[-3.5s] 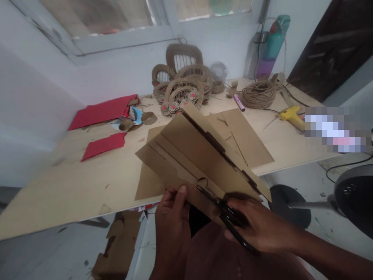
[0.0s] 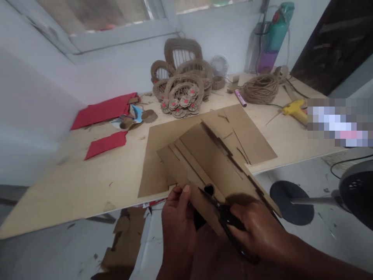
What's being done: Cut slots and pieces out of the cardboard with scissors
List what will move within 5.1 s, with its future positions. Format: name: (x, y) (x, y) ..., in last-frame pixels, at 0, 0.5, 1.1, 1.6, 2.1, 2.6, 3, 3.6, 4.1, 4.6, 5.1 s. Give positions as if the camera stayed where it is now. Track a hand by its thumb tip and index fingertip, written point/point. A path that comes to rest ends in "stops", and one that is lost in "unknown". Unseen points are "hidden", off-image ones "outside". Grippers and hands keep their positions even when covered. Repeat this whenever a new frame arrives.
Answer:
folded brown cardboard piece with round hole: (213, 174) (216, 176) (214, 174) (211, 169) (208, 167) (211, 168) (217, 175) (219, 177) (219, 178) (222, 177) (220, 181)
black scissors: (223, 211) (228, 219) (229, 223) (223, 214) (221, 213) (224, 215) (226, 217) (228, 224) (231, 227) (229, 222) (225, 225)
left hand: (191, 186)/(189, 190) (191, 185)/(186, 190) (191, 188)/(187, 192) (190, 189)/(184, 195) (189, 190)/(183, 195) (190, 191)/(186, 195) (190, 187)/(187, 193) (190, 186)/(185, 191) (191, 187)/(187, 190) (195, 189)/(188, 194) (193, 190)/(187, 194)
right hand: (224, 223)/(236, 230) (228, 237)/(232, 237) (222, 228)/(231, 236) (225, 227)/(235, 237) (223, 230)/(235, 237) (225, 231)/(237, 238) (227, 229)/(236, 240) (235, 253)/(238, 243) (232, 249)/(236, 249) (228, 240)/(235, 239) (225, 241)/(232, 246)

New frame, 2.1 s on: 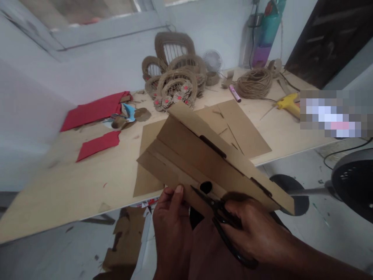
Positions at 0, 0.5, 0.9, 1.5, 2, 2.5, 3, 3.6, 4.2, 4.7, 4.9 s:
folded brown cardboard piece with round hole: (203, 163) (206, 164) (213, 171) (214, 172) (215, 174) (217, 173) (215, 177) (216, 178) (216, 180) stops
black scissors: (217, 208) (220, 209) (222, 212) (225, 218) (227, 221) (225, 216) (221, 219) (218, 218) (218, 221) (216, 219) (220, 225)
right hand: (219, 224)/(231, 230) (222, 225)/(233, 231) (223, 223)/(232, 233) (231, 245)/(234, 236) (227, 242)/(231, 241) (224, 234)/(231, 232) (221, 235)/(227, 239) (216, 228)/(223, 239) (218, 236)/(224, 245) (215, 236)/(226, 244) (220, 247)/(222, 239)

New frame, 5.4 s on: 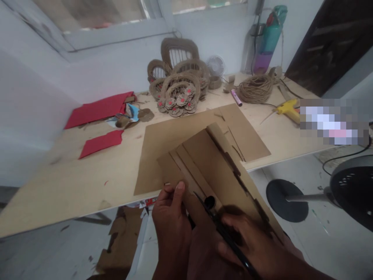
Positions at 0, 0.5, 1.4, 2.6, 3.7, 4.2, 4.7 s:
black scissors: (219, 226) (221, 223) (221, 224) (213, 222) (213, 222) (213, 222) (215, 224)
right hand: (219, 247)/(218, 240) (223, 246)/(222, 244) (221, 243)/(222, 247) (204, 238)/(210, 244) (211, 233)/(214, 242) (209, 240)/(216, 247) (219, 251)/(218, 248)

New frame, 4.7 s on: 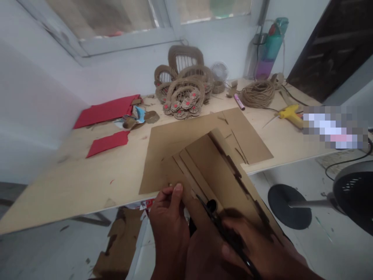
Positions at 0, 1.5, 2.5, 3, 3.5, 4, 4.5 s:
black scissors: (218, 225) (215, 223) (213, 225) (211, 220) (209, 220) (207, 218) (208, 216)
right hand: (223, 251)/(221, 249) (210, 239)/(218, 249) (208, 249)/(207, 247) (203, 232)/(206, 237) (197, 229)/(208, 239) (196, 234)/(206, 240) (198, 226)/(208, 236)

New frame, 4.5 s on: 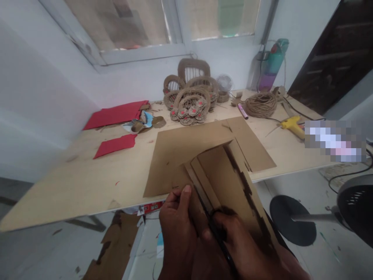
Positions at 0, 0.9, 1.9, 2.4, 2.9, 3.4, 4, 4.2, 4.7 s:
folded brown cardboard piece with round hole: (223, 197) (224, 196) (220, 188) (220, 191) (218, 190) (220, 192) stops
black scissors: (212, 222) (211, 217) (209, 211) (209, 214) (208, 213) (209, 212) (205, 209) stops
left hand: (191, 187)/(189, 195) (193, 186)/(191, 196) (194, 180)/(191, 190) (193, 180)/(188, 189) (192, 179)/(187, 188) (194, 182)/(188, 191) (193, 185)/(187, 193) stops
right hand: (203, 231)/(212, 242) (199, 230)/(201, 235) (196, 222)/(202, 232) (198, 226)/(207, 235) (201, 224)/(198, 225) (196, 223)/(203, 225) (198, 221)/(204, 226) (198, 220)/(204, 227) (198, 225)/(205, 227)

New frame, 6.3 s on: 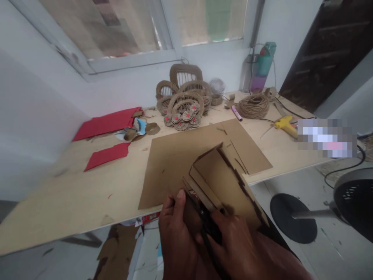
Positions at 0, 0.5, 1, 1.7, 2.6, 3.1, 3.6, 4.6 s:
folded brown cardboard piece with round hole: (219, 196) (220, 197) (221, 199) (221, 200) (226, 198) (226, 200) (225, 199) (231, 197)
right hand: (202, 233)/(207, 232) (200, 236)/(207, 233) (199, 234)/(208, 237) (199, 237)/(205, 239) (205, 232)/(209, 226) (200, 237)/(208, 229) (204, 237)/(207, 231) (200, 231)/(207, 224)

